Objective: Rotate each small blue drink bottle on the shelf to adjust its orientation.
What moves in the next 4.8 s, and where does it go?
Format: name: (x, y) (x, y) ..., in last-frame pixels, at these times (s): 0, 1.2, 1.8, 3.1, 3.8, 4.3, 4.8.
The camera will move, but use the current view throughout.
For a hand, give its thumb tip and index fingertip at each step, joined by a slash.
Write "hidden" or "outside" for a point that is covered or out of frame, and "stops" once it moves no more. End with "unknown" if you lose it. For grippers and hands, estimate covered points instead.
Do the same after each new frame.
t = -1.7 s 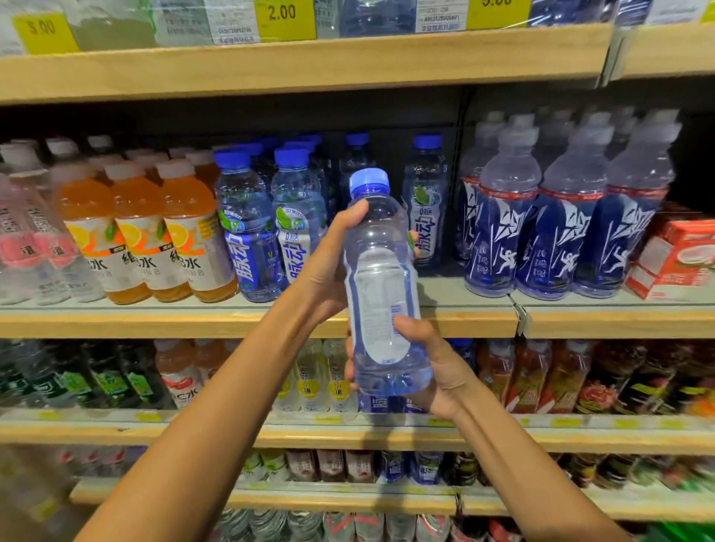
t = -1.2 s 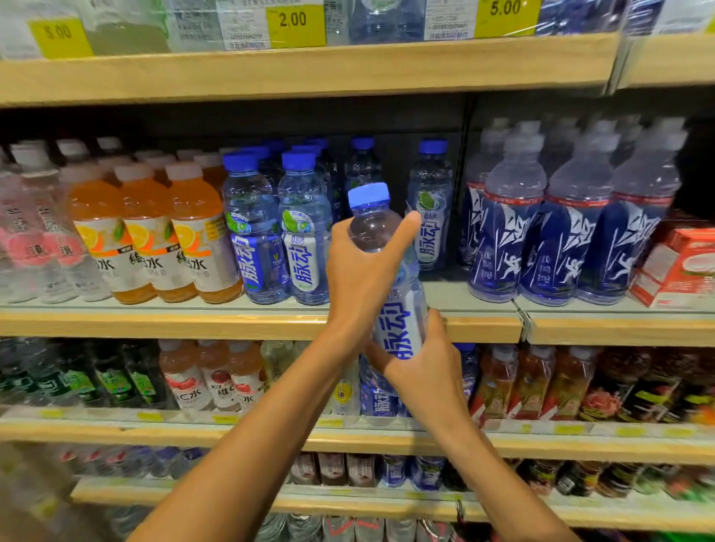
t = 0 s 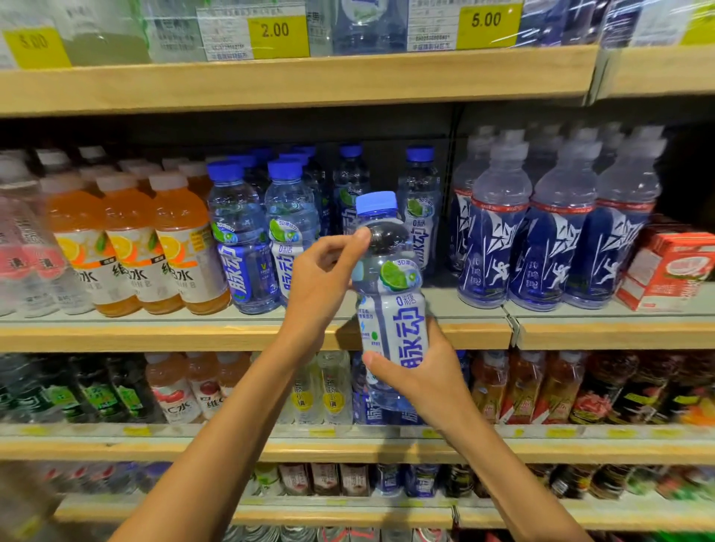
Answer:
blue-capped drink bottle with white label: (391, 302) (388, 311) (428, 245) (428, 223) (421, 218) stops
blue-capped drink bottle with blue label: (351, 192) (351, 192) (351, 192) (351, 192) (346, 195) (345, 199) (355, 222)
left hand: (365, 232)/(369, 244) (363, 225)/(398, 237) (370, 334)/(364, 317) (366, 338)/(363, 319) (354, 340)/(355, 310) (354, 338)/(354, 307) (343, 301)/(342, 300)
right hand: (362, 357)/(385, 327) (360, 363)/(379, 331) (394, 281)/(438, 262) (409, 260)/(437, 253) (340, 238)/(374, 223) (336, 246)/(372, 225) (347, 263)/(379, 250)

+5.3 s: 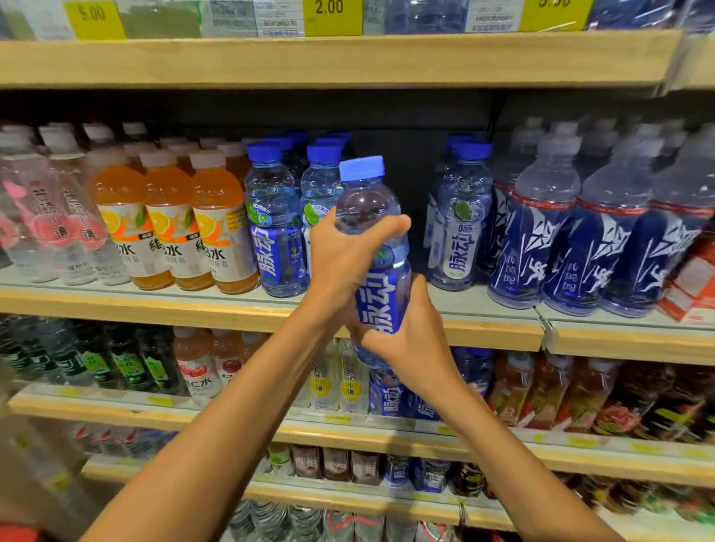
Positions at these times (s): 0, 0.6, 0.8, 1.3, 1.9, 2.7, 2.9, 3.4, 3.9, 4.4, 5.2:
blue-capped drink bottle with blue label: (374, 263) (383, 276) (400, 262) (400, 266) (395, 277) (478, 250) (483, 247) (474, 238) (472, 228) stops
blue-capped drink bottle with white label: (322, 206) (322, 206) (322, 206) (322, 206) (322, 206) (322, 206) (322, 206) (322, 206) (322, 206) (322, 206) (302, 216)
left hand: (406, 224)/(388, 213) (377, 206)/(419, 207) (395, 204)/(398, 221) (431, 214)/(400, 207) (394, 200)/(441, 203) (408, 320)/(396, 314) (405, 327)/(401, 312) (406, 326)/(404, 308) (406, 326)/(403, 308) (345, 331)/(349, 314) (307, 324)/(312, 301)
right hand: (342, 324)/(381, 283) (388, 345)/(343, 325) (394, 340)/(381, 307) (359, 341)/(402, 303) (386, 347)/(356, 313) (432, 289)/(478, 272) (437, 276)/(485, 267) (447, 286)/(495, 267) (448, 269)/(493, 251) (441, 296)/(452, 279) (311, 252)/(352, 246)

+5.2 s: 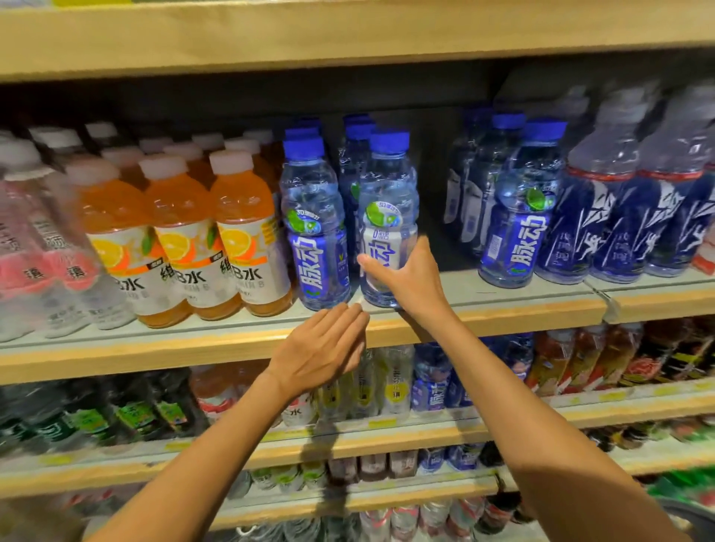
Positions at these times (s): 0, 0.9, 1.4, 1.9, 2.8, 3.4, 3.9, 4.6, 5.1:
blue-capped drink bottle with white label: (388, 220) (424, 289) (475, 287) (451, 259) (452, 279) (474, 225) (461, 219) (441, 191) (447, 188)
left hand: (361, 335)/(360, 309) (437, 220)/(412, 206) (447, 182)/(461, 166) (413, 179)/(402, 194) (431, 187)/(452, 181) (406, 277)/(399, 275) (405, 317)/(397, 308) (402, 319)/(393, 310) (382, 328)/(377, 306)
right hand: (358, 257)/(395, 243) (379, 335)/(404, 297) (470, 294)/(350, 318) (418, 312)/(407, 292) (423, 346)/(390, 311) (427, 270)/(456, 230) (417, 260)/(465, 223) (430, 231)/(453, 225) (361, 236)/(379, 226)

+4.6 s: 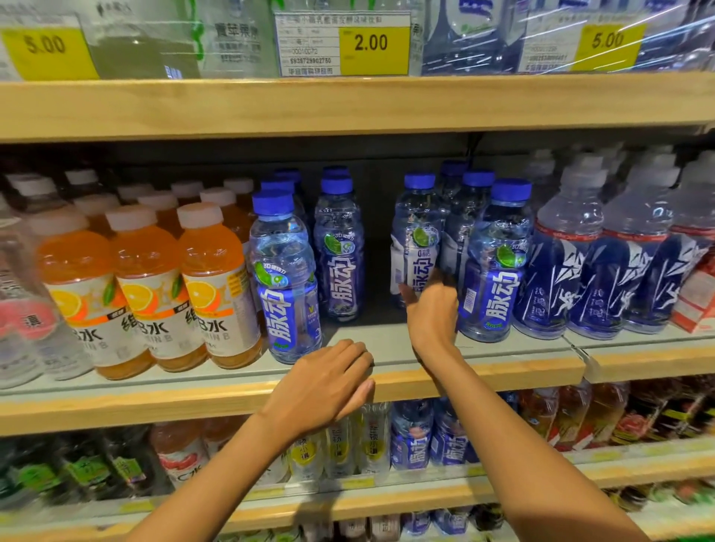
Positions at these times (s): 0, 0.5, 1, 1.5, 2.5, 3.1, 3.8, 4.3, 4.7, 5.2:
blue-capped drink bottle with blue label: (340, 249) (340, 249) (349, 250) (393, 297) (383, 370) (387, 331) (372, 368) (400, 341) (457, 291) (450, 279)
left hand: (373, 376)/(366, 363) (352, 385)/(350, 358) (350, 384)/(347, 355) (344, 269)/(357, 267) (375, 273)/(418, 264) (406, 244)/(378, 248) (371, 268)/(399, 258) (354, 252)/(395, 278) (386, 377)/(371, 363) (379, 380)/(371, 360)
right hand: (406, 281)/(430, 274) (335, 285)/(355, 276) (329, 289)/(356, 269) (363, 353)/(377, 319) (392, 406)/(320, 404) (357, 393)/(390, 355) (388, 422)/(344, 378) (369, 398)/(386, 360) (415, 327)/(449, 297) (423, 339)/(472, 304)

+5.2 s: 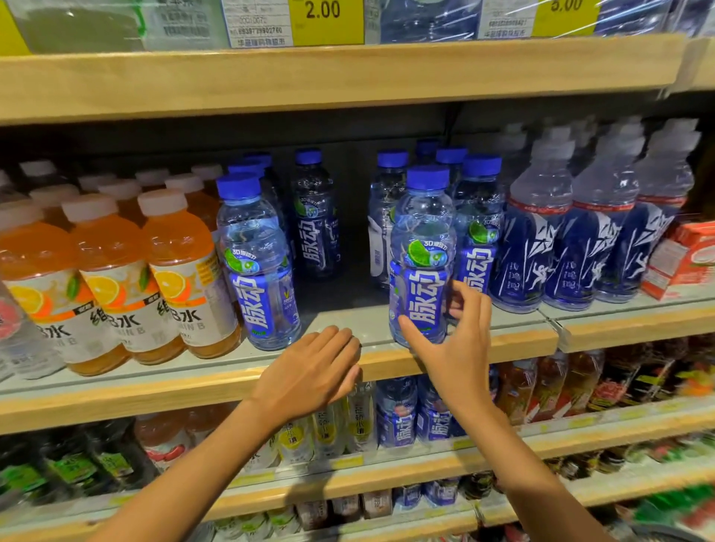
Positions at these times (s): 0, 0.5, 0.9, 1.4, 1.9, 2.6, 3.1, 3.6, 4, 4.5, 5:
blue-capped drink bottle with blue label: (422, 257) (413, 248) (404, 235) (399, 224) stops
blue-capped drink bottle with blue label: (315, 215) (315, 215) (315, 215) (315, 215) (315, 215) (321, 216) (365, 272) (355, 337) (355, 352) (379, 314) (366, 312)
left hand: (358, 361)/(351, 343) (359, 359)/(353, 343) (358, 361)/(353, 343) (357, 361)/(353, 345) (335, 366)/(331, 343) (333, 368)/(328, 340) (331, 329)/(325, 324) (382, 268)/(359, 254) (352, 250)/(384, 230) (334, 245)/(343, 257) (385, 246)/(363, 240)
right hand: (400, 318)/(448, 282) (403, 306)/(437, 277) (393, 287)/(421, 273) (399, 276)/(417, 264) (315, 265)/(337, 241) (301, 251)/(326, 232) (340, 314)/(362, 280) (327, 383)/(356, 331) (383, 359)/(297, 366) (363, 370)/(362, 340) (334, 372)/(390, 316)

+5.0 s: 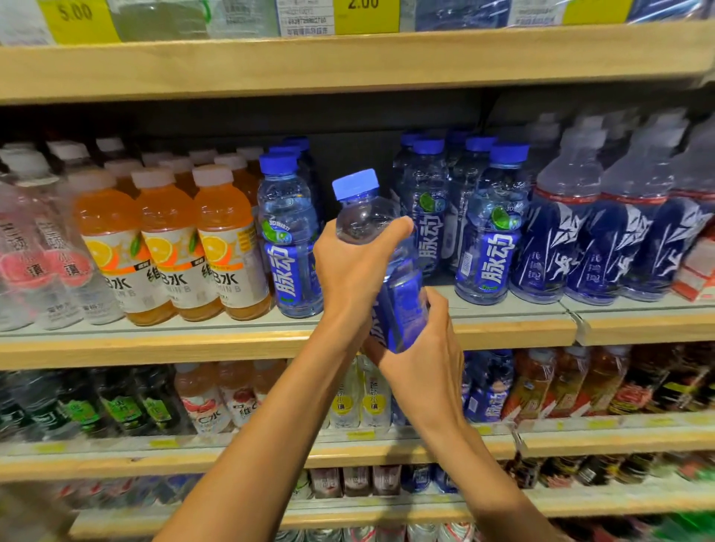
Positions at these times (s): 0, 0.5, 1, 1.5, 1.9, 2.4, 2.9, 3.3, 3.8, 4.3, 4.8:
blue-capped drink bottle with blue label: (383, 274) (376, 300) (428, 257) (446, 243) (445, 238) (439, 229) stops
blue-capped drink bottle with blue label: (289, 236) (289, 236) (289, 236) (289, 236) (289, 236) (289, 236) (289, 236) (284, 234) (314, 244) (282, 313) (264, 317)
left hand: (406, 223)/(387, 217) (374, 243)/(413, 228) (373, 277)/(372, 271) (370, 336)/(367, 318) (372, 337)/(368, 318) (371, 336)/(368, 322) (276, 342)/(284, 317) (278, 347)/(284, 318) (276, 338)/(277, 323) (320, 246)/(306, 229) (285, 245)/(305, 234)
right hand: (352, 335)/(408, 290) (360, 351)/(347, 319) (391, 300)/(411, 274) (409, 275)/(448, 253) (423, 294)/(469, 267) (426, 284)/(461, 262) (302, 283)/(328, 262) (265, 273)/(307, 258) (293, 285)/(329, 255) (272, 360)/(305, 317) (330, 312)/(274, 328)

